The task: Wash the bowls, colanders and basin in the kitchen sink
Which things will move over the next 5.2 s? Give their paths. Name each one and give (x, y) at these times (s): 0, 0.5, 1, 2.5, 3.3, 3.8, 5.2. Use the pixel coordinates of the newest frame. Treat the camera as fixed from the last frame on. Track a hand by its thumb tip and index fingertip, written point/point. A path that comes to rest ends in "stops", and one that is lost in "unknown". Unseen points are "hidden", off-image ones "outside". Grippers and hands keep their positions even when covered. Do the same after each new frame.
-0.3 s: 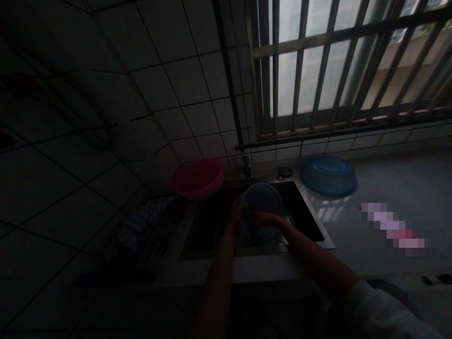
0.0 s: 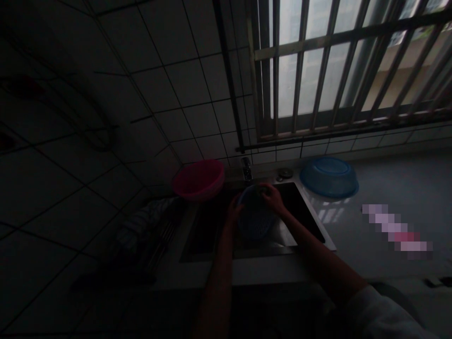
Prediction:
blue plastic colander: (256, 212) (264, 218) (263, 220) (262, 222) (262, 221) (257, 215) (259, 221)
green scouring sponge: (261, 192) (271, 192) (269, 195) (252, 199) (259, 197) (269, 194) (257, 198)
left hand: (244, 204)/(241, 194) (248, 212)/(248, 202) (247, 214)/(250, 204) (246, 207)/(250, 202) (246, 206)/(248, 201) (239, 203)/(233, 193) (243, 207)/(247, 201)
right hand: (261, 194)/(257, 186) (274, 194)/(266, 190) (270, 198)/(264, 195) (259, 205)/(250, 199) (262, 202)/(254, 196) (269, 196)/(263, 192) (262, 203)/(254, 198)

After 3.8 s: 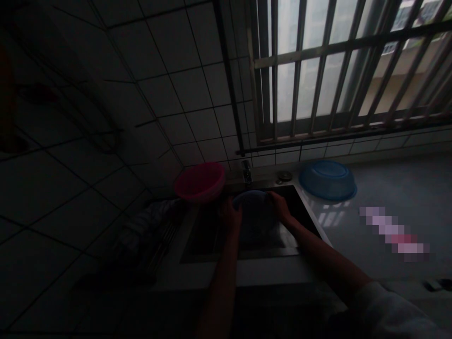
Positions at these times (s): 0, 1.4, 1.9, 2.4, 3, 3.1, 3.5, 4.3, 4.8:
green scouring sponge: (269, 197) (257, 201) (257, 201) (257, 201) (257, 202) (271, 197) (255, 202) (269, 199) (272, 196)
left hand: (240, 205)/(233, 195) (243, 209)/(247, 203) (245, 208)/(249, 202) (248, 209)/(253, 203) (245, 208)/(250, 202) (237, 205)/(239, 201) (245, 209)/(251, 203) (238, 205)/(239, 201) (238, 204)/(238, 201)
right hand: (269, 199)/(263, 194) (262, 205)/(254, 201) (261, 205)/(254, 201) (259, 206)/(253, 204) (262, 205)/(255, 203) (270, 199)/(265, 196) (260, 206)/(252, 203) (271, 200)/(265, 197) (273, 198)/(267, 196)

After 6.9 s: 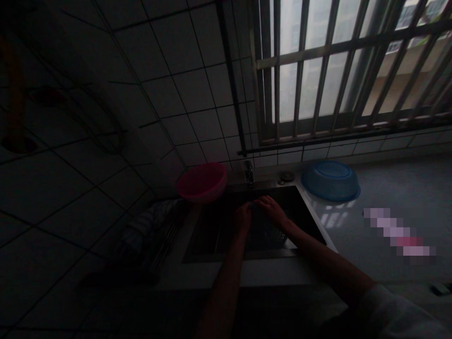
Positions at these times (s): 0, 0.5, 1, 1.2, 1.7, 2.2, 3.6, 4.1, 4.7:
blue plastic colander: (264, 225) (260, 217) (262, 222) (263, 221) (260, 222) (260, 223) (265, 222) stops
green scouring sponge: (256, 202) (273, 194) (268, 196) (266, 197) (268, 198) (267, 198) (264, 199) (285, 192) (272, 199)
left hand: (250, 208)/(254, 204) (237, 205)/(238, 199) (244, 207)/(244, 199) (244, 207)/(247, 201) (239, 208)/(242, 200) (241, 207)/(243, 202) (248, 208)/(254, 203) (242, 211)/(244, 204) (244, 210)/(248, 203)
right hand: (262, 208)/(253, 203) (272, 198)/(267, 193) (267, 202)/(262, 197) (267, 202)/(262, 199) (267, 201)/(261, 197) (267, 201)/(263, 198) (268, 204)/(259, 200) (283, 187)/(283, 187) (270, 203)/(265, 200)

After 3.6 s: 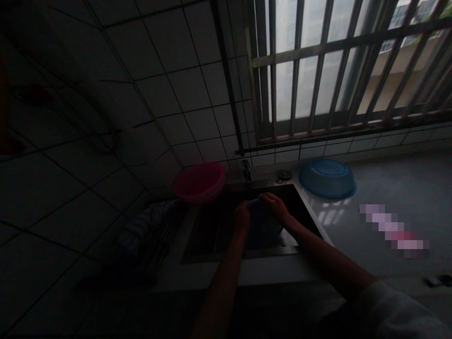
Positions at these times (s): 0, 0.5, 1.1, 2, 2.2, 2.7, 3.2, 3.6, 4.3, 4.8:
green scouring sponge: (261, 199) (283, 191) (270, 198) (268, 200) (259, 201) (255, 203) (254, 204) (255, 204) (259, 199) (264, 200)
left hand: (246, 208)/(251, 202) (239, 210)/(241, 203) (242, 209)/(245, 203) (240, 210)/(244, 202) (247, 211)/(253, 203) (246, 211)/(250, 203) (245, 210)/(250, 203) (245, 211)/(249, 202) (243, 209)/(246, 201) (242, 208)/(245, 202)
right hand: (265, 203)/(257, 199) (280, 186)/(280, 186) (268, 202)/(263, 199) (269, 204)/(266, 202) (264, 205)/(261, 204) (263, 205)/(256, 203) (262, 205)/(254, 202) (263, 205)/(255, 202) (263, 204)/(256, 199) (267, 201)/(260, 197)

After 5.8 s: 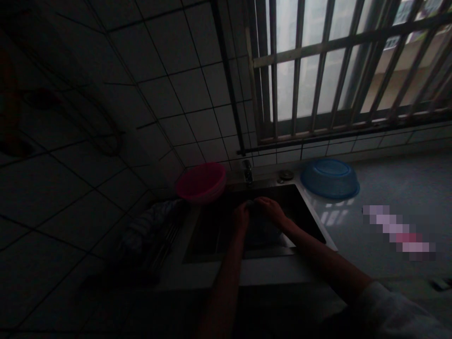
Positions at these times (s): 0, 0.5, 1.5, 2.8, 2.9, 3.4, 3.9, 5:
green scouring sponge: (254, 202) (265, 199) (254, 204) (270, 197) (262, 202) (262, 201) (257, 204) (254, 203)
left hand: (246, 209)/(250, 202) (246, 208)/(250, 200) (249, 210)/(253, 204) (239, 205)/(241, 200) (244, 209)/(247, 202) stops
right hand: (262, 206)/(254, 202) (266, 203)/(261, 202) (261, 208)/(253, 204) (273, 199)/(266, 195) (266, 204)/(259, 200) (267, 204)/(259, 200) (264, 206)/(256, 203) (262, 207)/(252, 203)

